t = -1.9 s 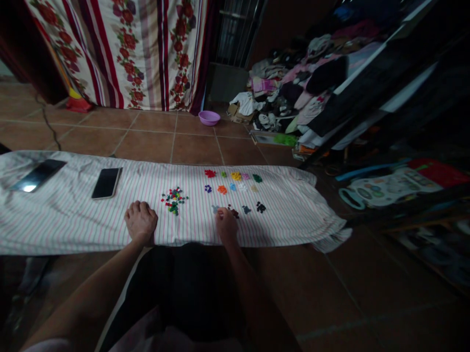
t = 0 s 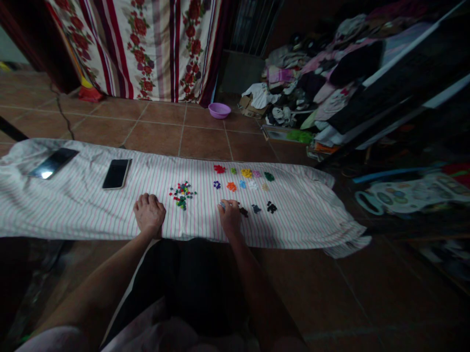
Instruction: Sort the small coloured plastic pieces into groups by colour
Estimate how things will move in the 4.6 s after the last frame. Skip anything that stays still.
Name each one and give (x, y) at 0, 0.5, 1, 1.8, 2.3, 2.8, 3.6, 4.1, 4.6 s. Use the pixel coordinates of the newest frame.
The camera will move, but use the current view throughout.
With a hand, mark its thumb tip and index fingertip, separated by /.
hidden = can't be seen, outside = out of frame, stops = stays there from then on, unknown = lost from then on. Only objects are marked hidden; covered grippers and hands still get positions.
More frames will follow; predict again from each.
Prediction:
small brown plastic piece: hidden hidden hidden (183, 183) (186, 184) (191, 189) (238, 203) stops
right hand: (220, 205)/(221, 202) (223, 203)/(223, 201) (193, 194)/(189, 192) (182, 183)/(181, 186) (186, 184)/(183, 184) (191, 191)/(188, 189) (228, 215)/(225, 211) (228, 214)/(226, 212) (228, 217)/(226, 216)

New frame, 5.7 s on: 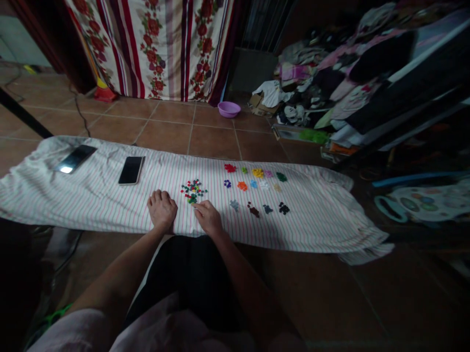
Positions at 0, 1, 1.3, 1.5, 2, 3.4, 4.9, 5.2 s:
small brown plastic piece: hidden hidden hidden hidden (191, 194) (258, 216) (250, 207) (251, 206)
right hand: (197, 210)/(192, 205) (193, 198)/(189, 194) (190, 196)/(187, 194) (187, 196)/(186, 195) (194, 197)/(191, 194) (260, 222)/(257, 217) (251, 208)/(248, 206) (251, 208)/(248, 207)

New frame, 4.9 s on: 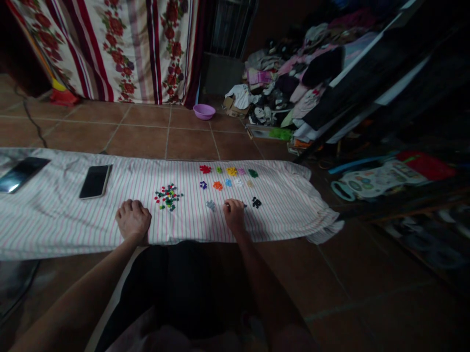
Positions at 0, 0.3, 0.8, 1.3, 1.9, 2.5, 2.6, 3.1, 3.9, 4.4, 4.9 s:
right hand: (226, 205)/(223, 204) (226, 206)/(224, 205) (226, 206)/(223, 204) (228, 204)/(225, 200) (230, 204)/(229, 198) (232, 205)/(229, 199) (232, 205)/(229, 199) (198, 203)/(193, 198) (179, 202)/(176, 197) (180, 202)/(177, 200) (184, 204)/(181, 200)

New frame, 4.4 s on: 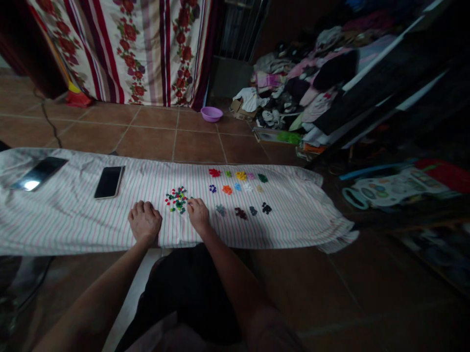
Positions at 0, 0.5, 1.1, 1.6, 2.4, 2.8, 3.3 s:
small dark grey plastic piece: (188, 201) (192, 205) (192, 205) (190, 206) (192, 208) (229, 211) (260, 220)
right hand: (189, 206)/(187, 203) (194, 208)/(191, 203) (193, 208)/(190, 203) (192, 208)/(190, 206) (192, 211)/(190, 208) (230, 215)/(228, 211) (262, 223)/(259, 219)

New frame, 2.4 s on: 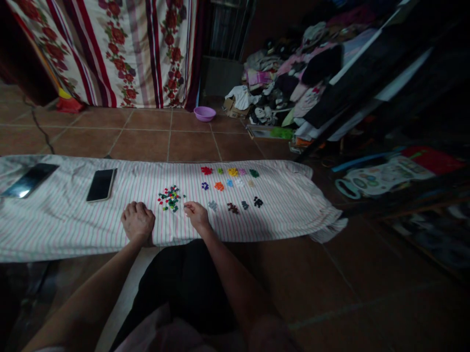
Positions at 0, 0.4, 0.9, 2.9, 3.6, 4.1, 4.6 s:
small dark grey plastic piece: (185, 205) (221, 206) (252, 214) hidden hidden hidden hidden
small dark plastic piece: hidden hidden hidden (179, 205) (187, 206) (190, 212) (190, 213)
right hand: (185, 209)/(183, 206) (221, 210)/(219, 206) (254, 216)/(251, 212) (181, 208)/(177, 205) (189, 209)/(187, 208) (190, 214)/(189, 213) (190, 215)/(189, 215)

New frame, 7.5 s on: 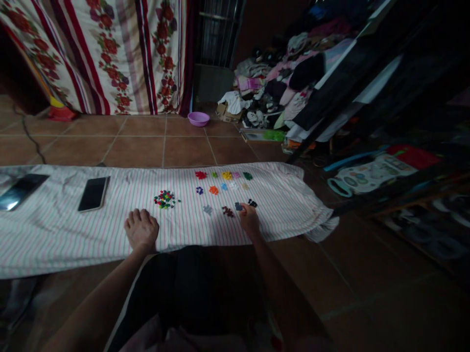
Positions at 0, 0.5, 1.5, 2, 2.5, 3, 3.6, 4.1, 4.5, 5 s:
small black plastic piece: hidden hidden (177, 204) (176, 206) (179, 206) (224, 203) (242, 203) (242, 202) hidden hidden
right hand: (243, 212)/(239, 205) (221, 205)/(218, 202) (179, 207)/(175, 205) (178, 211)/(174, 209) (180, 211)/(177, 208) (227, 207)/(224, 203) (245, 204)/(240, 203) (244, 205)/(239, 202) (231, 197)/(226, 194) (180, 199)/(175, 199)

